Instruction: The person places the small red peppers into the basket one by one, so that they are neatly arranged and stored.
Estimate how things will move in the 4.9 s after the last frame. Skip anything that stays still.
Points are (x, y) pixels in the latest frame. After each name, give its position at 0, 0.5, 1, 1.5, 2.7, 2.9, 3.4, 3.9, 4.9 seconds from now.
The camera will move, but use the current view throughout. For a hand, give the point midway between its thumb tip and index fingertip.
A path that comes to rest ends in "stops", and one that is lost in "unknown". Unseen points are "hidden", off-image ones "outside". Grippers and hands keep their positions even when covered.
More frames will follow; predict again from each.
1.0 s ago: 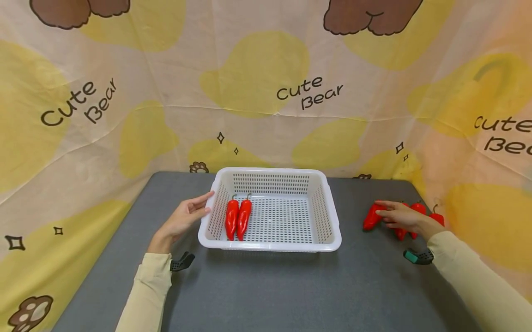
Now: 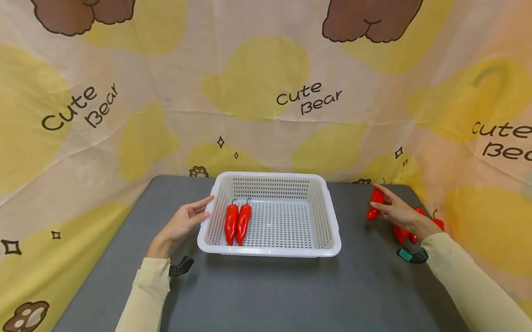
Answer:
small red pepper: (376, 203) (372, 197) (371, 192) (363, 186) (336, 182) (325, 181) (297, 184) (277, 192) (261, 214)
right hand: (369, 193) (368, 187) (365, 182) (360, 179) (329, 176) (320, 178) (289, 182) (270, 188) (253, 208)

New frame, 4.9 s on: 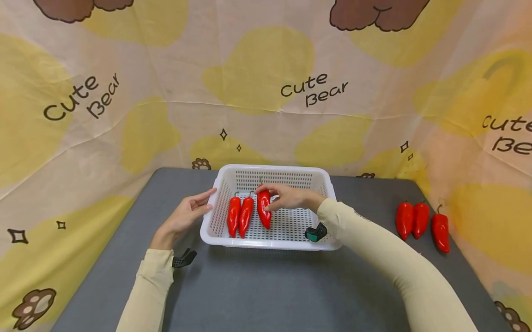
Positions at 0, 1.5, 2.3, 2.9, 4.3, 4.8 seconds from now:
small red pepper: (264, 207) (257, 216) stops
right hand: (256, 202) (254, 212) (255, 213) (255, 211) (287, 188) (310, 188)

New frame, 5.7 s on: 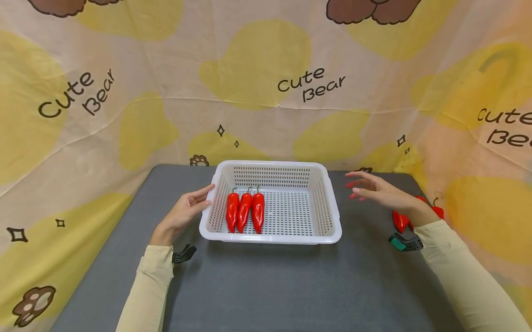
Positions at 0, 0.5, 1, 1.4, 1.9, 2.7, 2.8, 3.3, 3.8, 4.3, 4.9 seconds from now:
small red pepper: (401, 219) (401, 219) (401, 219) (401, 219) (401, 219) (393, 215) (393, 215) (388, 213) (390, 212) (386, 203) (371, 186)
right hand: (347, 184) (371, 185) (388, 190) (399, 192) (406, 197) (390, 204) (389, 206) (383, 209) (384, 207) (381, 196) (367, 180)

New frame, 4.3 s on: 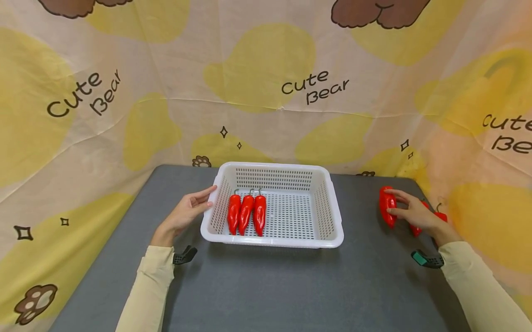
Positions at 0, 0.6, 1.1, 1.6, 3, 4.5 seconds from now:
small red pepper: (387, 206) (374, 190) (339, 175) (311, 170) (277, 194) (275, 204)
right hand: (383, 200) (370, 184) (335, 169) (307, 164) (272, 190) (270, 200)

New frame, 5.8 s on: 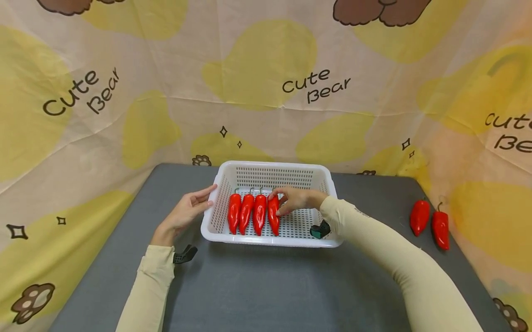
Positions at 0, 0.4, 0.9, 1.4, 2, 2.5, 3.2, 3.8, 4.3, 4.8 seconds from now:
right hand: (269, 208) (268, 209) (268, 208) (272, 204) (280, 187) (290, 180) (325, 179) (356, 182) (383, 181) (413, 187)

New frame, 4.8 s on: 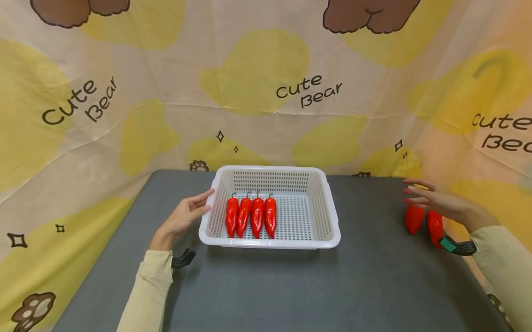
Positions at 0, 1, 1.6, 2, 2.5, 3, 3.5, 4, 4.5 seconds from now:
small red pepper: (414, 218) (414, 218) (408, 215) (404, 214) (398, 212) (397, 213) (394, 206) (389, 199) (383, 196)
right hand: (405, 187) (422, 200) (414, 204) (406, 205) (394, 210) (395, 209) (390, 201) (386, 195) (379, 192)

